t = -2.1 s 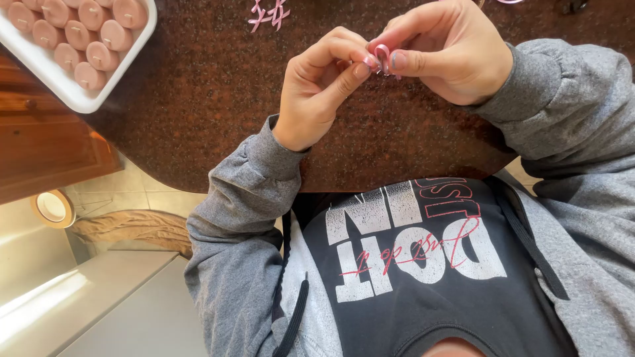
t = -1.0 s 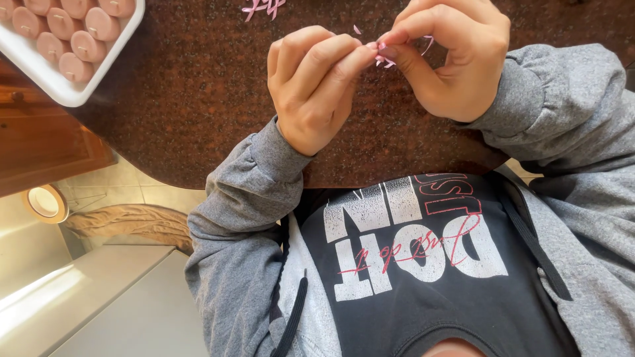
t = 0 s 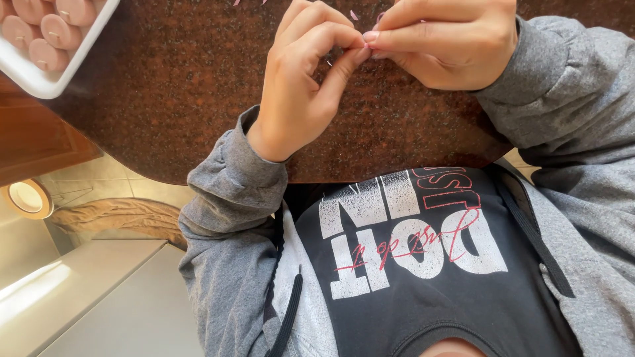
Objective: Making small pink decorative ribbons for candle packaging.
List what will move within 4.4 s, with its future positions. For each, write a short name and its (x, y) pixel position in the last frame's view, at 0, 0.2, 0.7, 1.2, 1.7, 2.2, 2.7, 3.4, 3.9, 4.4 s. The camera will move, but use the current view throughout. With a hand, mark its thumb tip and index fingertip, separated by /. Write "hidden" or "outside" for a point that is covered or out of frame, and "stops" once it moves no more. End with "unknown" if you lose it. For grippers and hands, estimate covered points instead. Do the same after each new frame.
long thin pink ribbon: (370, 44) (364, 51) (368, 52) (370, 59) (365, 43) (368, 42) (370, 37) (366, 42) (363, 46) (382, 29)
left hand: (369, 42)/(360, 52) (362, 49)/(354, 60) (366, 46)/(358, 57) (363, 64)/(366, 63) (358, 44)/(353, 48) (357, 37)/(359, 46) (360, 34)/(352, 47) (364, 40)/(371, 44) (365, 39)/(368, 47) (358, 38)/(363, 11)
right hand: (384, 37)/(369, 41) (400, 51)/(372, 39) (376, 43)/(372, 43) (401, 65)/(374, 55) (370, 38)/(370, 36) (377, 39)/(375, 38) (372, 30)/(383, 33) (378, 39)/(376, 37) (384, 38)/(377, 34) (393, 20)/(400, 43)

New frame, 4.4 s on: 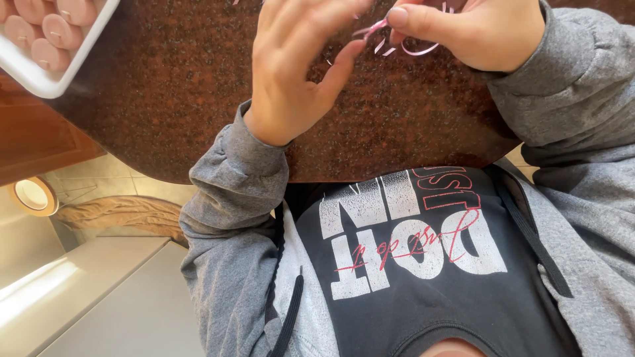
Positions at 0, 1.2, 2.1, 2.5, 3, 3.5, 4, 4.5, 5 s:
long thin pink ribbon: (381, 26) (387, 25) (390, 26) (388, 32) (382, 48) (382, 52) (393, 107) (393, 99) (396, 112)
left hand: (356, 35)/(361, 7) (370, 38)/(354, 12) (369, 31)/(369, 27) (360, 34)/(366, 29) (353, 54)/(363, 48) (356, 54)/(362, 46) (389, 120)/(375, 116) (375, 118)/(371, 107) (380, 122)/(380, 120)
right hand: (392, 16)/(400, 40) (377, 41)/(373, 26) (382, 48)/(377, 30) (382, 37)/(380, 50) (385, 46)/(372, 37) (382, 49)/(373, 42) (395, 112)/(389, 115) (390, 92)/(391, 103) (393, 106)/(390, 111)

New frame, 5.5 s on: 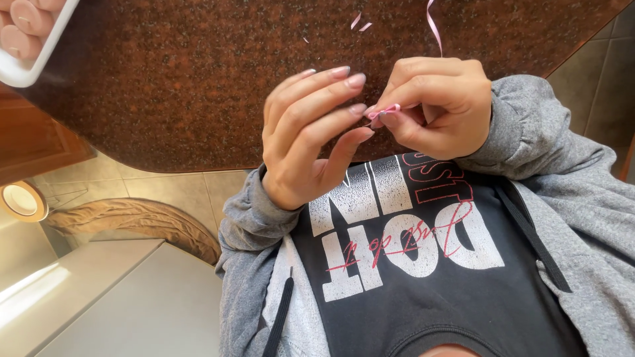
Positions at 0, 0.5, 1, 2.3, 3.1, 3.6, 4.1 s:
long thin pink ribbon: (383, 112) (382, 119) (379, 119) (380, 113) (371, 96) (372, 103) (366, 87)
left hand: (362, 132)/(362, 112) (360, 118)/(366, 116) (361, 127)/(358, 96) (376, 123)/(375, 122) (368, 118)/(372, 111) (365, 120)/(372, 116) (359, 106)/(363, 103)
right hand: (379, 110)/(373, 112) (377, 118)/(368, 114) (383, 117)/(374, 120) (374, 107)/(388, 112) (371, 121)/(378, 116) (369, 116)/(381, 120) (396, 87)/(404, 81)

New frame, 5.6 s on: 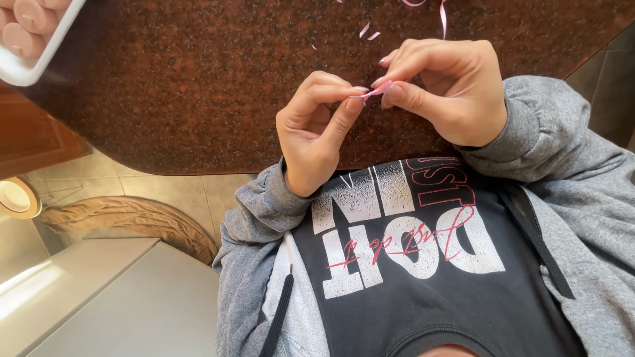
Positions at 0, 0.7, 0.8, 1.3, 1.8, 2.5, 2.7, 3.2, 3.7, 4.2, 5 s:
long thin pink ribbon: (376, 91) (386, 92) (384, 93) (389, 101) (367, 102) (376, 107) (381, 90) (377, 95) (404, 69) (364, 108) (370, 96)
left hand: (357, 101)/(359, 94) (369, 105)/(345, 86) (367, 107)/(345, 95) (376, 133)/(359, 89) (379, 120)/(367, 95) (366, 110)/(372, 105) (361, 106)/(364, 102) (372, 110)/(376, 101) (338, 110)/(345, 115) (365, 107)/(364, 106) (370, 106)/(368, 99)
right hand: (385, 90)/(386, 88) (383, 96)/(390, 92) (384, 98)/(387, 93) (388, 102)/(390, 99) (382, 99)/(379, 105) (384, 105)/(393, 112) (411, 86)/(409, 72) (380, 92)/(389, 96) (438, 62)/(431, 72) (378, 100)/(382, 110) (374, 89)/(381, 87)

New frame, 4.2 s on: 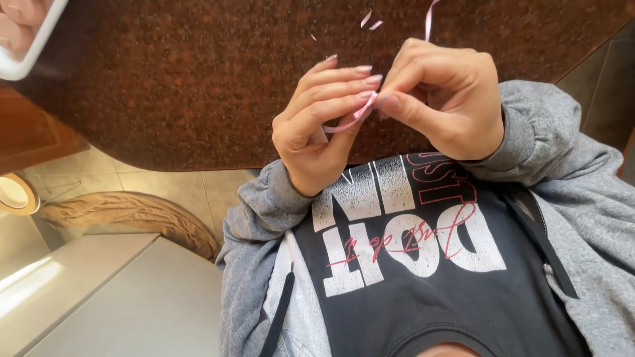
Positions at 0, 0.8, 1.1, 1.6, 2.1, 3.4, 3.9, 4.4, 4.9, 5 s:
long thin pink ribbon: (367, 105) (374, 94) (371, 100) (393, 101) (383, 84) (378, 88) (371, 85) (367, 82) (369, 80) (372, 81)
left hand: (369, 105)/(368, 103) (374, 103)/(371, 97) (372, 101)/(375, 102) (385, 103)/(384, 100) (367, 79)/(374, 76) (369, 86)/(367, 84) (362, 88)/(365, 88) (374, 99)/(369, 83) (367, 90)/(363, 94) (369, 91)/(365, 95)
right hand: (382, 97)/(386, 108) (378, 87)/(386, 84) (382, 84)/(384, 87) (388, 105)/(370, 97) (388, 86)/(386, 60) (365, 105)/(372, 103) (371, 84)/(391, 91) (375, 81)/(390, 88) (373, 77)/(381, 80) (369, 84)/(371, 58)

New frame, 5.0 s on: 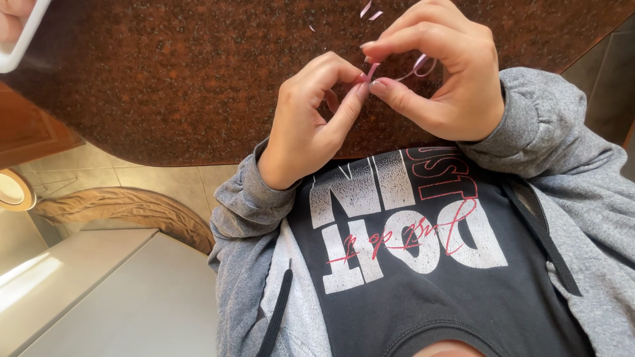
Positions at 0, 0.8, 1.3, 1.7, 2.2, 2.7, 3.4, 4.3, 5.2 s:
long thin pink ribbon: (371, 74) (375, 71) (372, 73) (371, 84) (387, 75) (385, 76) (381, 82) (374, 78) (384, 73)
left hand: (367, 84)/(364, 89) (371, 92)/(363, 71) (350, 78)/(360, 80) (368, 89)/(368, 91) (368, 90)/(373, 89) (374, 90)/(373, 92) (366, 82)/(367, 75) (375, 87)/(370, 82) (369, 82)/(370, 79)
right hand: (368, 78)/(370, 50) (386, 54)/(399, 62) (394, 57)/(384, 36) (371, 80)/(373, 75) (369, 83)/(371, 67) (380, 80)/(377, 78) (363, 82)/(360, 53) (371, 69)/(377, 72) (393, 55)/(397, 59)

